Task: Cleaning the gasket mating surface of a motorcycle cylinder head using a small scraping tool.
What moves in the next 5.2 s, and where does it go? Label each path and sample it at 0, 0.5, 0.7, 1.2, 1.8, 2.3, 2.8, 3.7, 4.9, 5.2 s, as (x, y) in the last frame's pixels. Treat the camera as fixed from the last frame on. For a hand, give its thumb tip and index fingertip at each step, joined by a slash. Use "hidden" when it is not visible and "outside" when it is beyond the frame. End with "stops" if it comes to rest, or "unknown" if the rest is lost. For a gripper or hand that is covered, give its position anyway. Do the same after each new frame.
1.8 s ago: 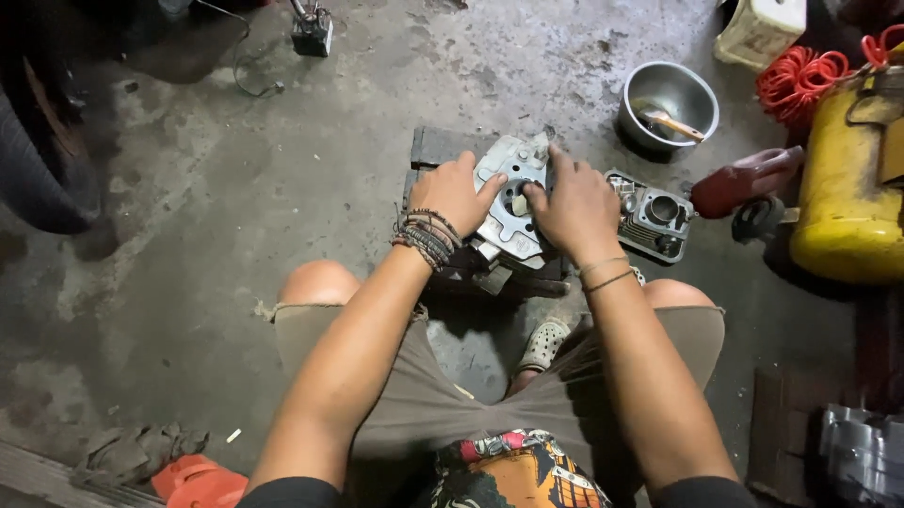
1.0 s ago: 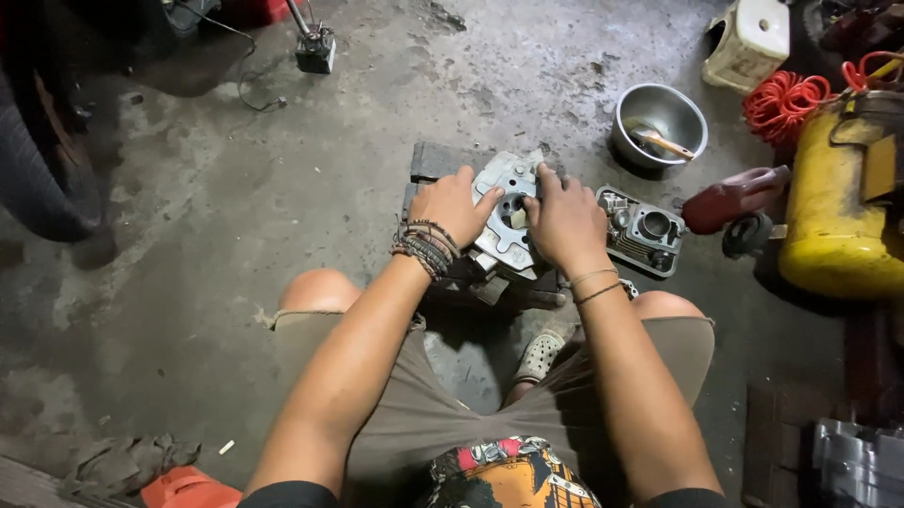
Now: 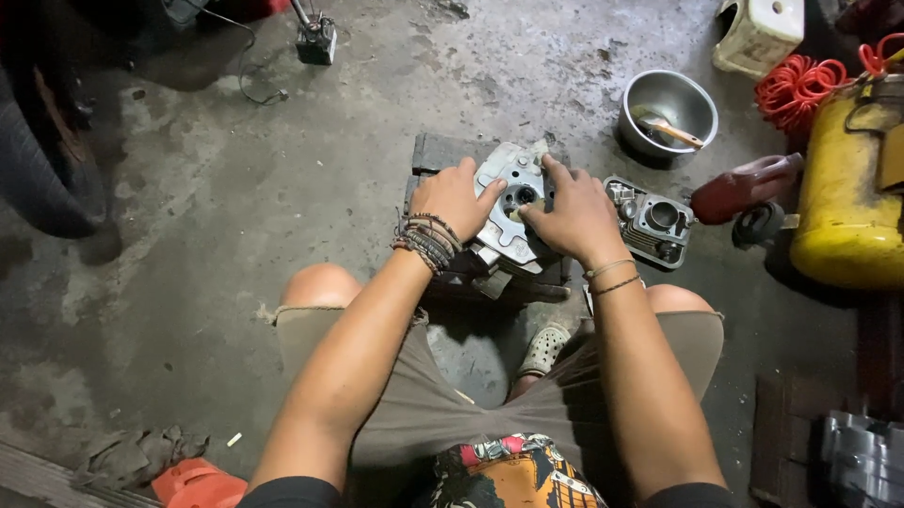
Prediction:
small folded piece of sandpaper: (517, 214) (521, 216) (526, 205) (523, 198) (521, 210) (525, 205) (526, 198) stops
right hand: (526, 211)/(548, 161) (528, 211)/(550, 159) (536, 199)/(556, 150) (532, 192)/(552, 150) (529, 203)/(551, 153) (534, 199)/(557, 149) (538, 190)/(559, 147) (538, 200)/(557, 151) (541, 194)/(560, 157) (535, 187)/(559, 161)

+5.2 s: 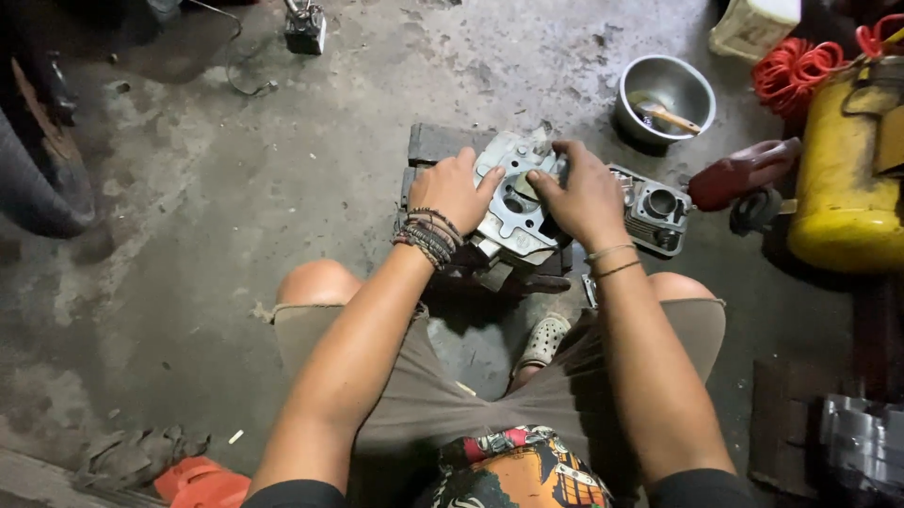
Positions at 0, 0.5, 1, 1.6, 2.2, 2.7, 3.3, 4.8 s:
right hand: (534, 178)/(557, 150) (538, 187)/(556, 147) (536, 189)/(554, 150) (533, 175)/(565, 150) (535, 225)/(543, 193) (517, 231)/(543, 190) (516, 224)/(536, 184) (525, 227)/(543, 198)

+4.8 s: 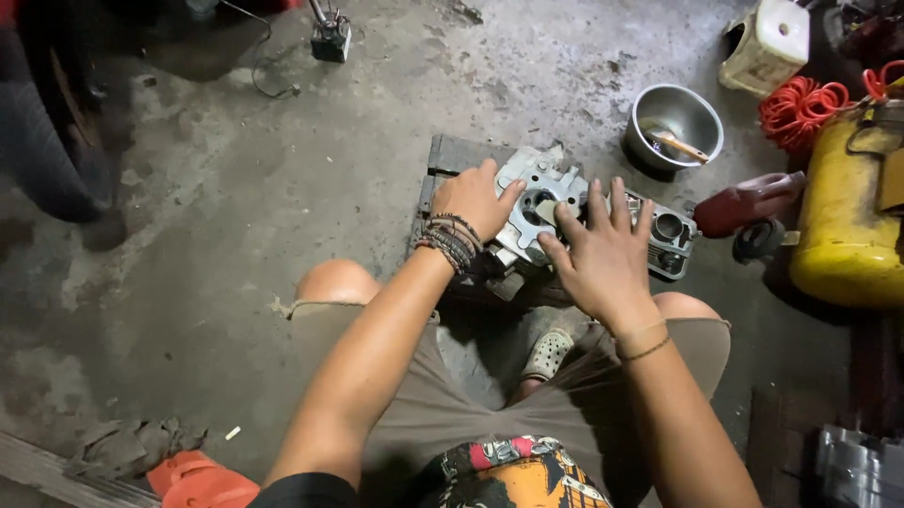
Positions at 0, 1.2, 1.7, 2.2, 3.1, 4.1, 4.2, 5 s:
right hand: (541, 237)/(559, 211) (534, 233)/(552, 202) (540, 233)/(553, 197) (549, 246)/(559, 213) (539, 234)/(553, 195) (534, 234)/(550, 195) (537, 236)/(552, 197) (549, 233)/(556, 202)

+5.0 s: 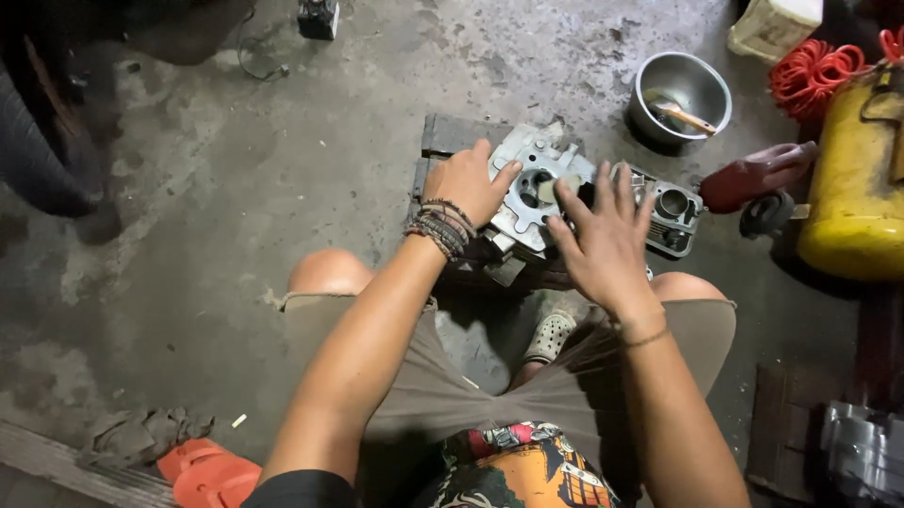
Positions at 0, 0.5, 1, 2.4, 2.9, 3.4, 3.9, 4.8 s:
small folded piece of sandpaper: (548, 190) (545, 195) (545, 185) (548, 197) (548, 185) (548, 193) (551, 206) (585, 213)
right hand: (551, 220)/(559, 186) (547, 223)/(555, 187) (536, 213)/(546, 176) (555, 222)/(559, 191) (535, 215)/(544, 179) (537, 222)/(545, 189) (534, 227)/(546, 205) (600, 223)/(577, 213)

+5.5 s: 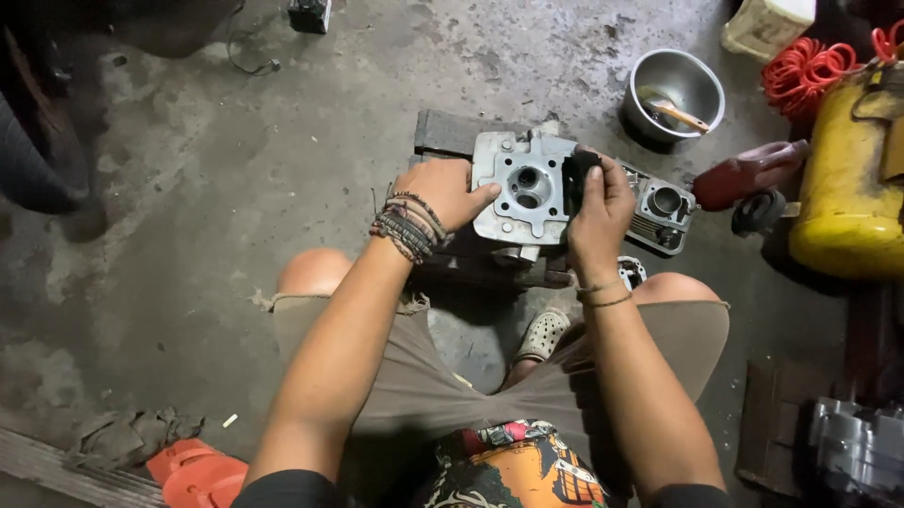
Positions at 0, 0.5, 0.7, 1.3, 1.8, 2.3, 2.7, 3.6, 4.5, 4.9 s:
small folded piece of sandpaper: (592, 175) (537, 196) (540, 188) (527, 190) (523, 185) (527, 189) (530, 189) (534, 193) (524, 186) (524, 190)
left hand: (491, 186)/(458, 196) (503, 166)/(470, 147) (503, 168)/(469, 144) (506, 167)/(472, 142) (501, 163)/(467, 138) (503, 166)/(469, 142) stops
right hand: (595, 169)/(580, 153) (517, 220)/(532, 193) (525, 220)/(529, 194) (532, 184)/(577, 137) (527, 180)/(565, 138) (525, 186)/(561, 138) (526, 194)/(553, 142) (531, 191)/(555, 143) (525, 182)/(558, 139) (527, 189)/(558, 144)

